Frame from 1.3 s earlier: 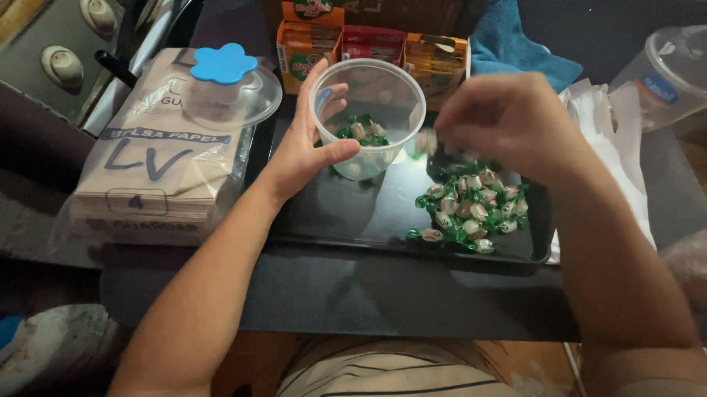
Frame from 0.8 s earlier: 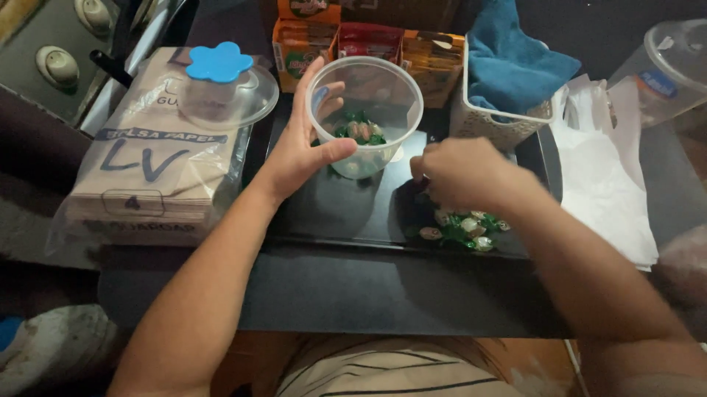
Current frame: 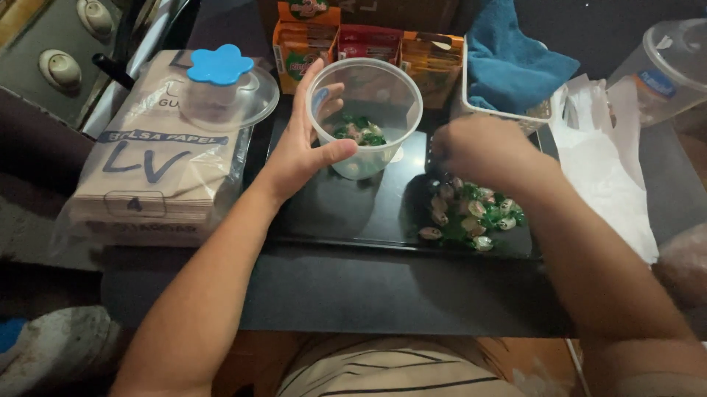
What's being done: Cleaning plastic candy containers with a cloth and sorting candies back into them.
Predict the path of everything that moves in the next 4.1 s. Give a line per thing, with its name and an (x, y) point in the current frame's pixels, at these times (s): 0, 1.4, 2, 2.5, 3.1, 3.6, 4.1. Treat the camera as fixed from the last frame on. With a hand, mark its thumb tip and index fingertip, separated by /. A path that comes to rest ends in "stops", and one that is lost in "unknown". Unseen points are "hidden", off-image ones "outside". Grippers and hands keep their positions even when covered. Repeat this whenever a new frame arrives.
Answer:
green-wrapped candy: hidden hidden (439, 177) (394, 106) hidden hidden hidden
right hand: (452, 164)/(438, 155) (463, 131)/(462, 123) (456, 174)/(431, 170) (429, 101)/(416, 76) (446, 167)/(442, 173) (440, 91)/(439, 62) (450, 131)/(448, 130)

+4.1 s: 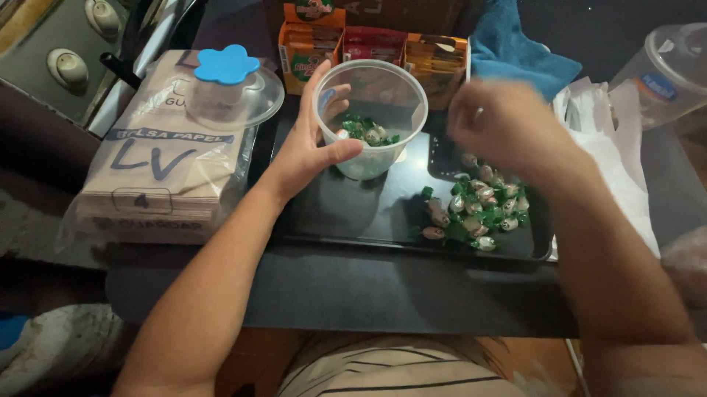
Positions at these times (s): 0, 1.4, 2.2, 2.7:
green-wrapped candy: (432, 233) (432, 233) (431, 231) (443, 94)
right hand: (453, 131)/(452, 130) (431, 209)/(438, 201) (437, 228)/(425, 215) (437, 117)/(446, 100)

